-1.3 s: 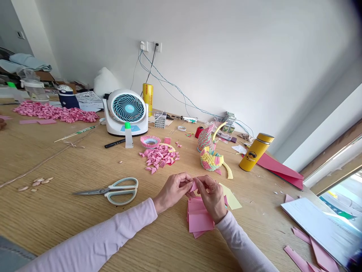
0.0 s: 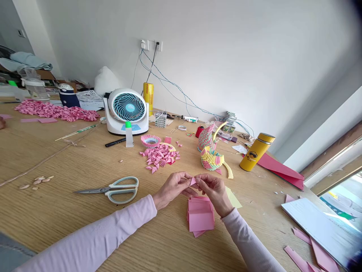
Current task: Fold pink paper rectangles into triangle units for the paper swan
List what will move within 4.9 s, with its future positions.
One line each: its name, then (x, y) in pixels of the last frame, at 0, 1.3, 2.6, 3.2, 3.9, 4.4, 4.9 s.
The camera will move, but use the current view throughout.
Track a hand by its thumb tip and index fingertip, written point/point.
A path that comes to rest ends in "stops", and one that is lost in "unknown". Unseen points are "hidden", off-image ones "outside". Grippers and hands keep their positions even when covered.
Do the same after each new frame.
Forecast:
small folded pink paper triangle: (193, 181) (199, 188) hidden (242, 196) stops
pink paper rectangle: (201, 221) (201, 221) (201, 221) (207, 212) (208, 194) stops
left hand: (196, 179)/(196, 183) (199, 191)/(195, 191) (202, 226)/(196, 199) (202, 226)/(198, 202) (202, 192)/(196, 193) (201, 190)/(204, 193) (198, 185)/(198, 192)
right hand: (197, 179)/(194, 181) (201, 189)/(199, 192) (220, 188)/(218, 193) (208, 210)/(220, 216) (211, 193)/(211, 197) (213, 192)/(210, 193) (214, 196)/(209, 195)

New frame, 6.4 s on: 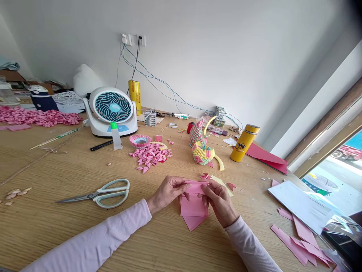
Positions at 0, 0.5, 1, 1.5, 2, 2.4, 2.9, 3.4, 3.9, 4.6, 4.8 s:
left hand: (192, 187)/(194, 188) (191, 184)/(192, 191) (188, 176)/(187, 199) (193, 186)/(188, 195) (188, 186)/(191, 190) (193, 189)/(194, 202) (194, 187)/(195, 195) (195, 191)/(192, 201) (193, 189)/(195, 196) (196, 190)/(192, 203) (195, 189)/(192, 202)
right hand: (202, 185)/(201, 188) (201, 189)/(199, 193) (207, 185)/(203, 186) (199, 187)/(198, 191) (203, 187)/(204, 191) (201, 188)/(201, 193) (198, 186)/(198, 191) (197, 185)/(199, 191) (199, 180)/(200, 195) (194, 186)/(194, 191) (194, 186)/(194, 191)

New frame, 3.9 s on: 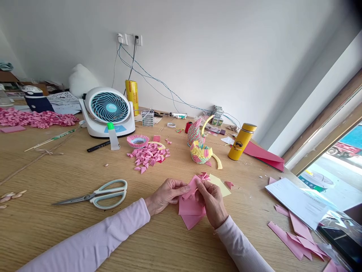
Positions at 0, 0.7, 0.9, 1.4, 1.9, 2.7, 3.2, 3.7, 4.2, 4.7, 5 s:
pink paper rectangle: (191, 187) (192, 190) (192, 190) (194, 188) (193, 188) (193, 190) (189, 193) (193, 189) (191, 194) (180, 169) (175, 147)
left hand: (190, 188)/(193, 195) (194, 189)/(190, 202) (192, 188)/(190, 201) (194, 192)/(191, 201) (191, 187)/(192, 198) (193, 188)/(190, 200) (192, 186)/(192, 199) (189, 184)/(189, 189) (191, 189)/(188, 195) (178, 169)/(177, 175) (174, 147)/(175, 149)
right hand: (197, 179)/(197, 194) (192, 185)/(192, 190) (191, 185)/(191, 190) (194, 182)/(196, 190) (196, 181)/(198, 189) (196, 180)/(198, 189) (192, 183)/(193, 191) (200, 179)/(200, 186) (194, 184)/(195, 192) (220, 151)/(218, 153) (214, 136)/(213, 139)

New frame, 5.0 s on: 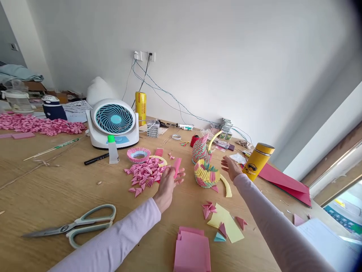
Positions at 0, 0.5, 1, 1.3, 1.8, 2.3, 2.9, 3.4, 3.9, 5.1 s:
pink paper rectangle: (177, 168) (187, 154) (185, 148) (189, 141) (199, 196) (190, 230) (190, 240) (187, 234) stops
left hand: (177, 168)/(178, 170) (189, 155)/(191, 155) (186, 144)/(186, 144) (187, 142)/(189, 144) (200, 195)/(198, 200) (190, 228)/(187, 229) (191, 237)/(190, 231) (191, 240)/(189, 233) (189, 236)/(185, 233) (187, 229)/(185, 231)
right hand: (224, 155)/(222, 159) (214, 150)/(209, 154) (213, 151)/(208, 158) (223, 152)/(218, 158) (203, 193)/(203, 199) (192, 231)/(191, 229) (196, 234)/(189, 232) (192, 235)/(189, 232) (188, 238)/(186, 228) (189, 237)/(182, 255)

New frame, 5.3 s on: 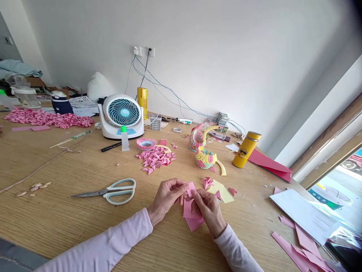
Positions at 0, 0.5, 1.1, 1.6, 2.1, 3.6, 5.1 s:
left hand: (191, 185)/(189, 189) (191, 185)/(189, 192) (188, 182)/(188, 191) (193, 192)/(191, 184) (192, 187)/(191, 196) (191, 187)/(188, 191) (194, 191)/(195, 191)
right hand: (193, 190)/(186, 201) (191, 193)/(189, 203) (196, 190)/(190, 202) (193, 195)/(193, 191) (195, 199)/(194, 200) (200, 197)/(192, 197) (195, 190)/(197, 195)

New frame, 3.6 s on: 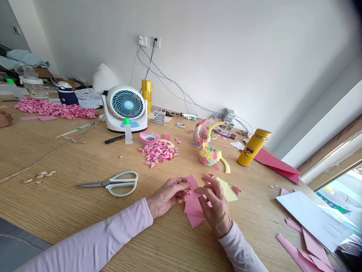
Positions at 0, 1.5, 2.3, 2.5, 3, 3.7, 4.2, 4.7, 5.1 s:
pink paper rectangle: (192, 184) (195, 182) (197, 182) (197, 182) (200, 186) (195, 192) (195, 195) stops
left hand: (194, 184)/(190, 187) (197, 188)/(198, 188) (196, 186)/(195, 189) (196, 186)/(196, 187) (197, 187)/(198, 191) (197, 186)/(196, 191) (199, 190)/(197, 194) (198, 190)/(197, 191) (197, 190)/(199, 188)
right hand: (203, 195)/(195, 193) (198, 187)/(200, 192) (199, 187)/(199, 192) (198, 188)/(199, 192) (199, 187)/(199, 185) (201, 191)/(198, 194) (199, 190)/(196, 194) (200, 189)/(198, 191) (201, 189)/(201, 192)

